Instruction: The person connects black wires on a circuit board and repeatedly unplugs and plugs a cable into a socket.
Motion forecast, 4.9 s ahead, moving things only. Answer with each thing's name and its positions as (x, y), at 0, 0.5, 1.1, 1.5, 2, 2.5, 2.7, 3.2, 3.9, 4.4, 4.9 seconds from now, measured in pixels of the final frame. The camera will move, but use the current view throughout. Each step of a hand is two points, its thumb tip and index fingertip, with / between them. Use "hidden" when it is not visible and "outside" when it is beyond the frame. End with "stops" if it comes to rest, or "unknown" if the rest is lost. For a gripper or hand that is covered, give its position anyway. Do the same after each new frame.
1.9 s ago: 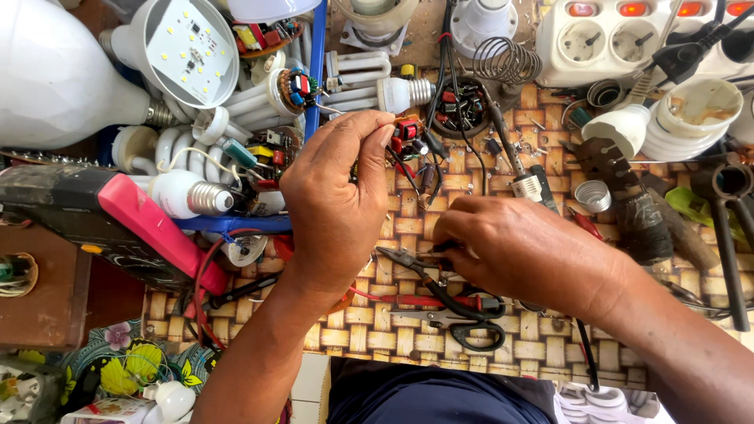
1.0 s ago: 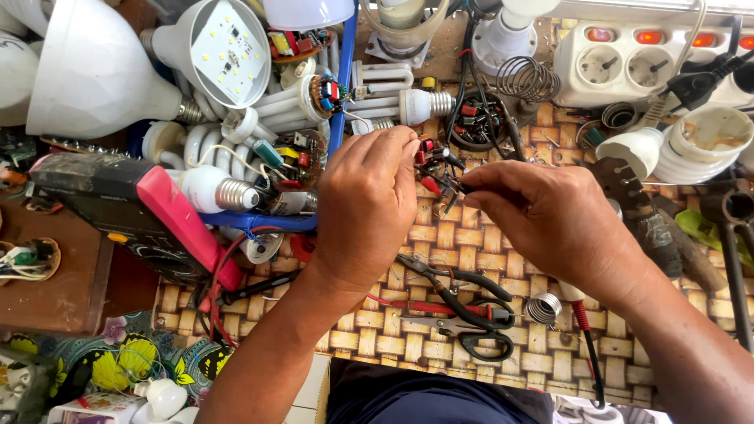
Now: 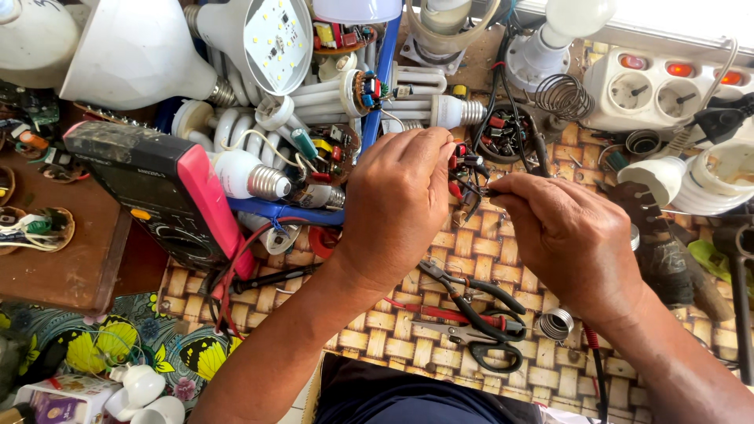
small circuit board with wires: (457, 165) (457, 163) (460, 164) (477, 174) (480, 182) (480, 182) (481, 182) (482, 184) (483, 186) (468, 177) (477, 167)
thin black wire lead: (481, 191) (480, 189) (483, 187) (506, 161) (499, 165) (500, 167) (500, 168) (501, 170) (501, 167) (509, 180) (514, 165)
left hand: (444, 147)/(446, 150) (445, 145)/(446, 150) (445, 147)/(447, 150) (479, 160)/(472, 154) (481, 164)/(474, 159) (480, 168)/(474, 162) (479, 167)/(473, 166) (478, 171)/(473, 169) (475, 174)/(469, 171) (460, 153)/(458, 154) (462, 154)/(454, 151)
right hand: (498, 195)/(497, 188) (504, 192)/(500, 186) (507, 189)/(503, 180) (525, 165)/(514, 153) (503, 158)/(500, 156) (499, 168)/(497, 158) (499, 167)/(500, 159) (501, 165)/(498, 163) (499, 167)/(497, 158) (507, 208)/(504, 180) (508, 181)/(514, 184)

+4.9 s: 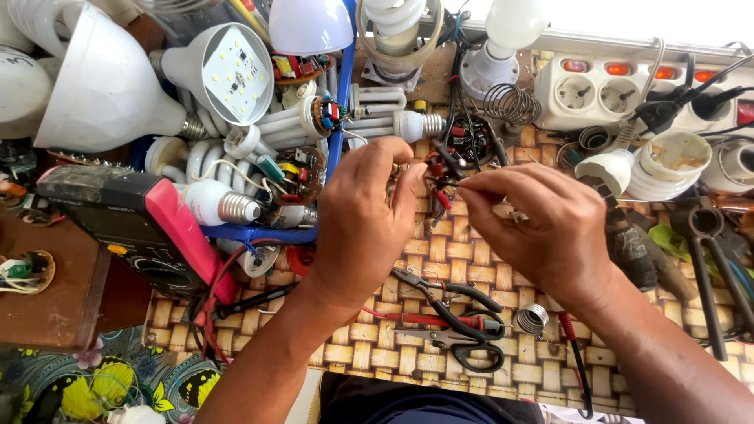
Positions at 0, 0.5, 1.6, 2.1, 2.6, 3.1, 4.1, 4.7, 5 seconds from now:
small circuit board with wires: (431, 177) hidden (483, 168) (475, 171) (448, 183) (429, 174) (410, 162) (416, 165) (419, 166)
black power plug with cable: (656, 115) (656, 115) (660, 114) (641, 87) (624, 89) (613, 96) (627, 89) stops
thin black wire lead: (451, 173) (458, 174) (543, 178) (543, 178) (543, 178) (543, 178) (543, 178) (469, 152) (467, 151)
left hand: (417, 166)/(408, 164) (451, 182)/(452, 175) (489, 168)/(490, 164) (483, 172)/(483, 172) (449, 181)/(455, 175) (430, 176)/(432, 166) (413, 156)/(412, 152) (411, 160)/(419, 154) (409, 167)/(422, 155)
right hand: (463, 187)/(468, 189) (460, 191)/(469, 190) (670, 92)/(680, 88) (635, 74)/(643, 65) (634, 68)/(632, 74) (617, 76)/(616, 85) (480, 227)/(454, 212) (482, 165)/(482, 162) (475, 165)/(475, 163)

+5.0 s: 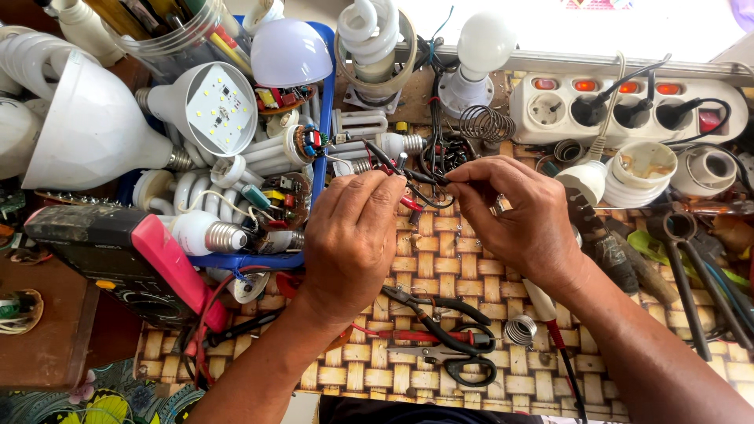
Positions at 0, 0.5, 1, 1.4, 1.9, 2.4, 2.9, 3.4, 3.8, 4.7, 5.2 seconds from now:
small circuit board with wires: (398, 188) (407, 197) (409, 199) (411, 200) (412, 185) (417, 190) (430, 191) (434, 192) (434, 193) (416, 200) (426, 199)
thin black wire lead: (435, 179) (425, 190) (426, 190) (430, 189) (444, 172) (445, 171) (445, 168) (445, 169) (445, 171) (436, 201) (436, 201)
left hand: (389, 189)/(401, 178) (397, 187)/(404, 184) (401, 189)/(407, 186) (402, 194)/(411, 186) (426, 203)/(432, 198) (415, 198)/(426, 200) (436, 214)/(446, 218) (439, 219)/(448, 221) (439, 219)/(448, 221) (390, 196)/(417, 194) (404, 191)/(428, 193)
right hand: (454, 184)/(453, 181) (443, 194)/(443, 191) (442, 193)/(445, 191) (449, 194)/(446, 192) (461, 161)/(459, 158) (462, 159)/(458, 157) (465, 154)/(457, 151) (468, 153)/(458, 153) (465, 156)/(456, 155) (489, 201)/(477, 193) (590, 101)/(586, 88)

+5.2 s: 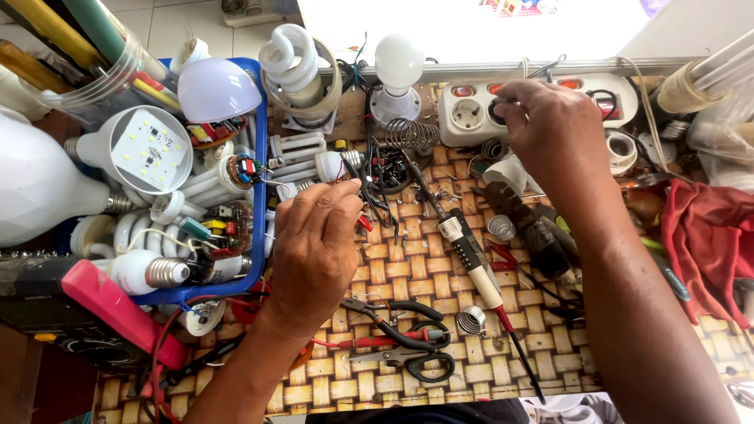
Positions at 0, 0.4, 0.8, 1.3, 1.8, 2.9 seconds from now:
black power plug with cable: (500, 112) (513, 102) (499, 109) (494, 111) stops
thin black wire lead: (382, 206) (382, 206) (382, 206) (382, 206) (382, 206) (388, 177)
left hand: (339, 205)/(360, 204) (336, 209)/(357, 207) (329, 210)/(354, 206) (324, 209)/(347, 203) (328, 204)/(346, 198) (370, 225)/(377, 219)
right hand: (500, 103)/(496, 93) (522, 80)/(513, 78) (503, 99)/(495, 93) (502, 99)/(499, 105) (407, 245)/(389, 240) (399, 182)/(397, 175)

